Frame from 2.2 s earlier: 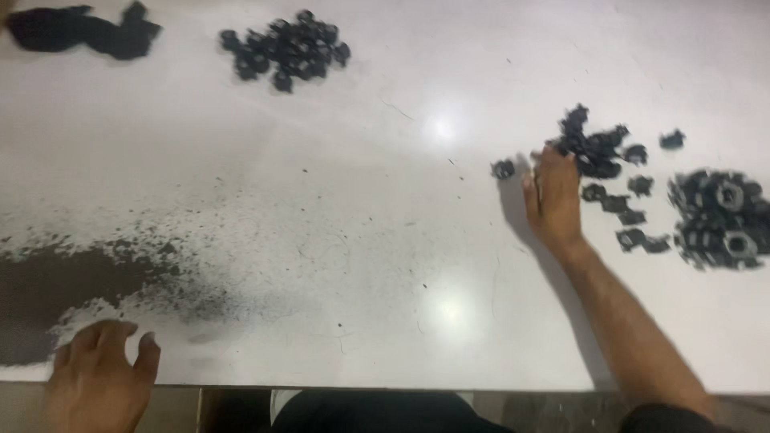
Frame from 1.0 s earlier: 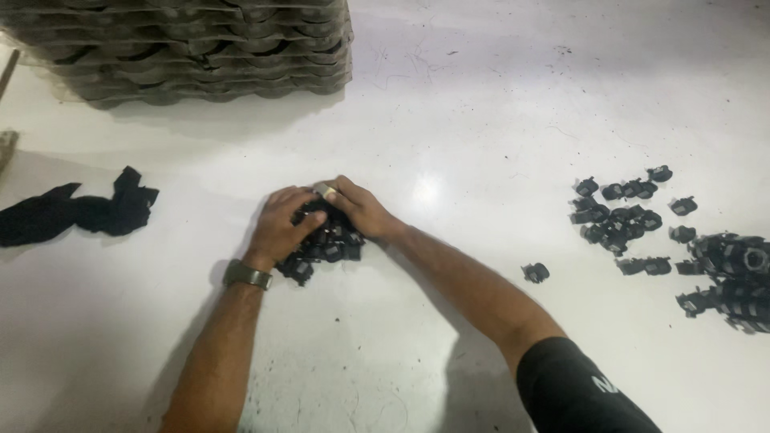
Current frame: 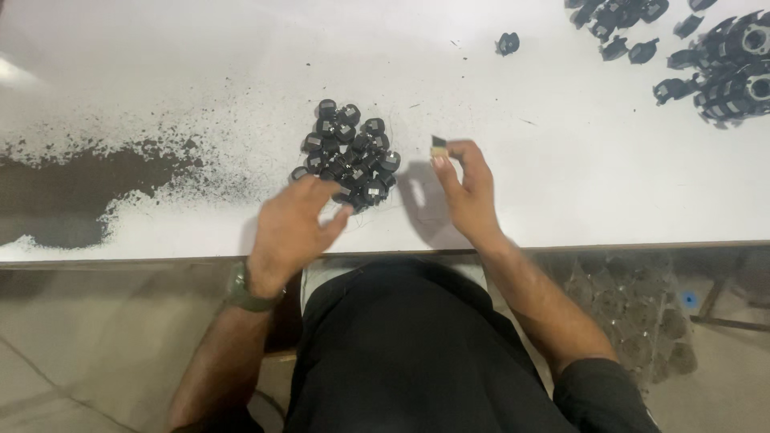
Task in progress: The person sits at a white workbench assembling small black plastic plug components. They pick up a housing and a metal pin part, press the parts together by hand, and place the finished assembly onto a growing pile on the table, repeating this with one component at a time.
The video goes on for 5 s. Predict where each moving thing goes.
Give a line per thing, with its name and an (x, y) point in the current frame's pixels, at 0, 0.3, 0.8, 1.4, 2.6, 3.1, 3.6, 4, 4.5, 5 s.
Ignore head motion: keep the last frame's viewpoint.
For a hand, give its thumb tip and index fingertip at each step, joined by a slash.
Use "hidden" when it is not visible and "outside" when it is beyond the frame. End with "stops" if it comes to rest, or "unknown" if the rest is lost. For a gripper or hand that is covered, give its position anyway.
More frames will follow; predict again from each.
small blade with taped handle: (439, 148) (402, 240) (343, 283) (460, 209) (435, 218) (440, 226) (423, 263) (422, 266) (421, 268) (425, 244)
round black component with pins: hidden (359, 212) (212, 256) (409, 228) (411, 237) (411, 236) (410, 239) stops
left hand: (347, 199)/(337, 176) (359, 224)/(355, 202) (219, 263)/(204, 249) (404, 239)/(409, 214) (389, 278)/(379, 265) (398, 251)/(399, 236) (400, 252)/(398, 243) stops
right hand: (430, 152)/(429, 149) (412, 244)/(412, 234) (350, 284)/(355, 272) (459, 227)/(456, 215) (407, 253)/(424, 230) (423, 258)/(427, 238) (418, 263)/(422, 254) (416, 264)/(418, 255) (417, 266)/(418, 261) (415, 262)/(415, 262)

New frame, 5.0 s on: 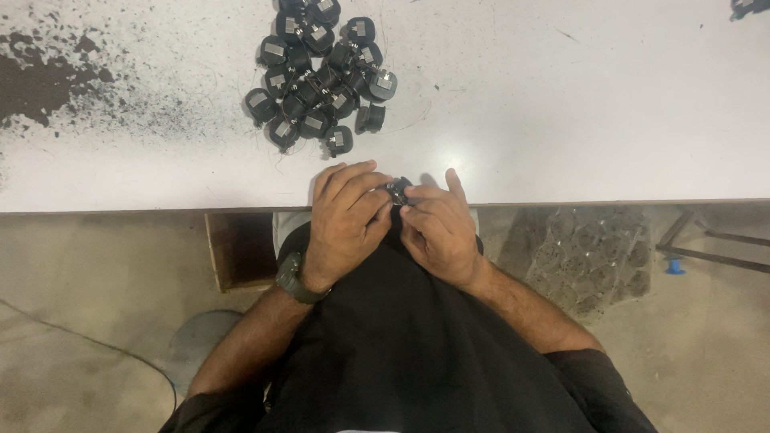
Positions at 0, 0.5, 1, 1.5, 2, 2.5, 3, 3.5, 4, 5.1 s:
small blade with taped handle: (421, 193) (427, 165) (423, 173) (420, 174) (420, 225) (422, 229) (473, 157) (428, 158) (430, 166) (434, 163)
round black component with pins: (398, 190) (401, 188) (400, 193) (400, 197) (406, 198) (406, 198) (552, 26) stops
round black component with pins: (371, 119) (371, 119) (371, 119) (371, 119) (371, 119) (371, 119) (380, 115) (407, 179) stops
left hand: (386, 205)/(386, 197) (386, 198)/(382, 172) (378, 206)/(379, 196) (380, 202)/(379, 195) (392, 209)/(386, 206) (392, 212)/(386, 207) (395, 136)/(372, 122) (385, 205)/(385, 185) (414, 221)/(383, 211) (387, 207)/(363, 199)
right hand: (407, 214)/(408, 215) (405, 204)/(415, 177) (399, 208)/(412, 186) (403, 212)/(413, 186) (414, 222)/(421, 214) (415, 221)/(417, 217) (474, 175)/(465, 165) (403, 199)/(417, 172) (402, 203)/(417, 180) (412, 201)/(424, 180)

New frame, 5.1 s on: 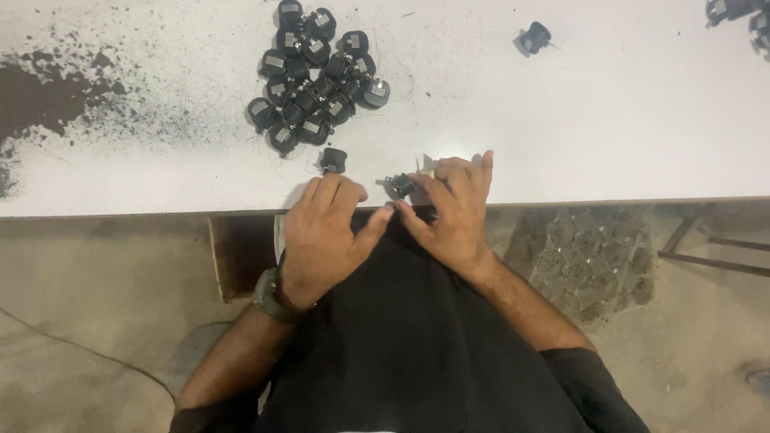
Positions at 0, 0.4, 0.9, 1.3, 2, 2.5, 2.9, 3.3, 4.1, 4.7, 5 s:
small blade with taped handle: (428, 167) (415, 215) (413, 215) (411, 217) hidden hidden (426, 170) (419, 175) (415, 201) (412, 220) (413, 221)
left hand: (383, 209)/(360, 201) (391, 200)/(388, 188) (385, 203)/(386, 193) (391, 203)/(391, 195) (385, 202)/(384, 194) (376, 191)/(371, 178) (396, 171)/(391, 172) (387, 188)/(388, 180) (381, 194)/(378, 188) (386, 202)/(378, 198) (387, 204)/(378, 199)
right hand: (408, 204)/(418, 184) (414, 217)/(423, 205) (408, 213)/(409, 203) (404, 213)/(407, 204) (406, 215)/(406, 213) (415, 206)/(408, 197) (403, 202)/(412, 180) (401, 208)/(411, 189) (401, 214)/(410, 193) (408, 220)/(413, 210) (406, 218)/(410, 209)

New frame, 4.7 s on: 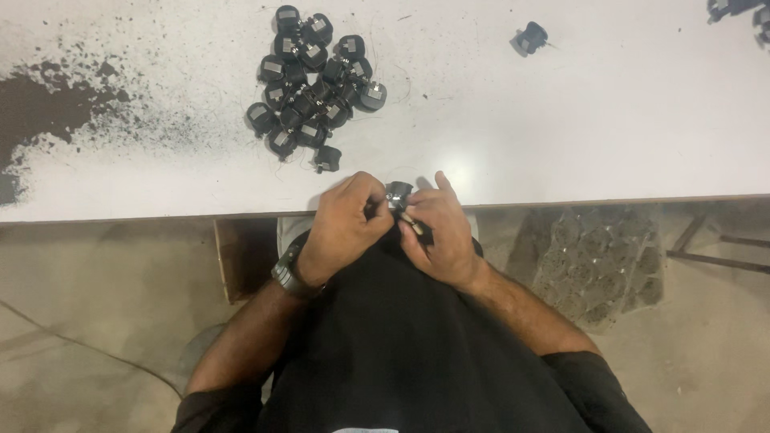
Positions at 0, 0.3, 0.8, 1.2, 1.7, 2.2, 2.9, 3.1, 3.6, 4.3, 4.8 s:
small blade with taped handle: (410, 221) (411, 222) (477, 164) (416, 170) (413, 176) (406, 221) (404, 222) (403, 221) (405, 217) (408, 210) (404, 217)
round black component with pins: (398, 194) (389, 195) (451, 138) (545, 102) stops
round black component with pins: (327, 158) (327, 158) (327, 158) (379, 187) (394, 192) (388, 192) (387, 193) (387, 193) (388, 187) stops
left hand: (384, 203)/(377, 199) (385, 206)/(376, 201) (338, 176)/(337, 147) (374, 199)/(381, 172) (378, 210)/(382, 196) (376, 206)/(374, 196) (380, 208)/(377, 201) (374, 206)/(370, 200) (374, 206)/(375, 199) (379, 200)/(375, 193) (379, 204)/(378, 202)
right hand: (406, 221)/(411, 211) (405, 219)/(407, 210) (462, 169)/(464, 160) (406, 213)/(409, 183) (396, 207)/(406, 186) (405, 216)/(406, 206) (396, 218)/(397, 210) (396, 216)/(398, 209) (400, 209)/(400, 209) (403, 208)/(407, 201) (397, 212)/(399, 204)

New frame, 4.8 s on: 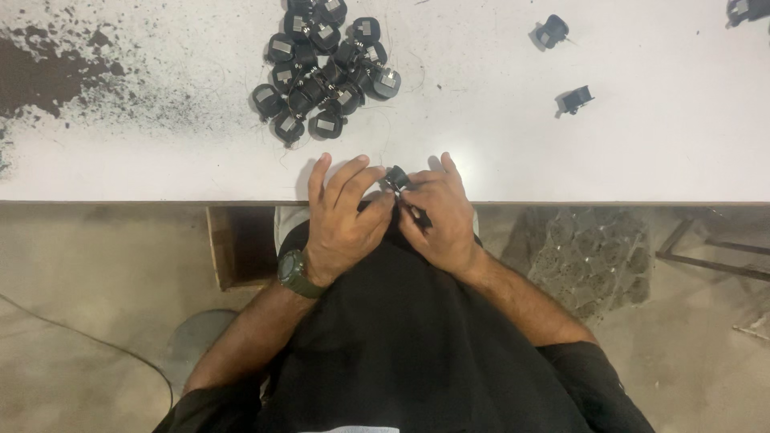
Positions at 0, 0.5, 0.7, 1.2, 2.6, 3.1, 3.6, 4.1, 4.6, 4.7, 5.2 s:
small blade with taped handle: (411, 210) (418, 195) (420, 189) (427, 173) (424, 170) (409, 215) (416, 215) (458, 167) (404, 166) (409, 164) (447, 171)
round black component with pins: (396, 179) (393, 179) (395, 178) (393, 175) (397, 190) (396, 195) (403, 191) (492, 113) stops
round black component with pins: (326, 124) (326, 124) (326, 124) (326, 124) (326, 124) (326, 124) (326, 124) (329, 135) (385, 197) (384, 193) (386, 180)
left hand: (387, 196)/(386, 194) (381, 191)/(381, 188) (380, 193)/(382, 188) (371, 183)/(367, 176) (382, 195)/(377, 189) (382, 202)/(374, 196) (390, 203)/(381, 199) (346, 143)/(329, 127) (372, 203)/(379, 182) (376, 205)/(383, 177) (377, 191)/(384, 161)
right hand: (403, 206)/(407, 197) (405, 206)/(409, 204) (403, 205)/(404, 206) (419, 190)/(413, 182) (406, 204)/(410, 180) (406, 221)/(411, 210) (415, 208)/(416, 203) (458, 185)/(453, 178) (395, 208)/(395, 182) (399, 201)/(402, 180) (420, 210)/(423, 190)

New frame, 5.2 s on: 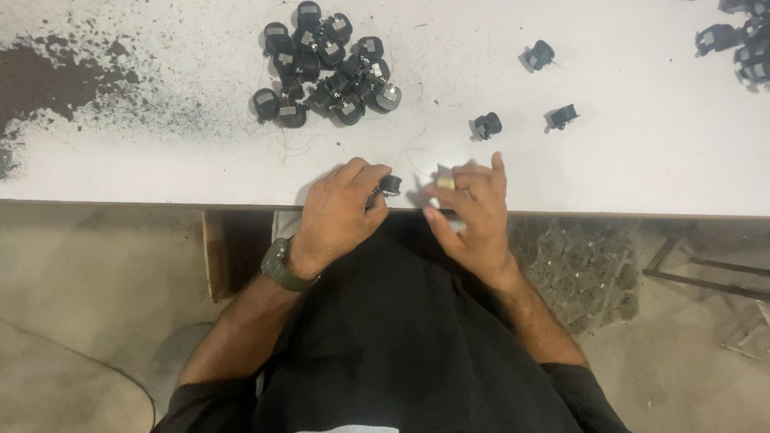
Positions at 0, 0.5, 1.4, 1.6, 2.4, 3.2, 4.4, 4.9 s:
small blade with taped handle: (445, 179) (424, 168) (429, 171) (452, 192) (412, 219) hidden (421, 171) (421, 177)
left hand: (379, 197)/(385, 169) (398, 220)/(382, 195) (386, 212)/(370, 195) (389, 204)/(384, 194) (385, 207)/(386, 203) (383, 202)/(383, 196) (406, 180)/(401, 170) (382, 198)/(382, 193)
right hand: (419, 216)/(423, 197) (403, 204)/(414, 179) (406, 207)/(417, 185) (439, 207)/(448, 196) (403, 215)/(407, 204) (405, 214)/(408, 214) (402, 207)/(414, 180) (399, 207)/(412, 186)

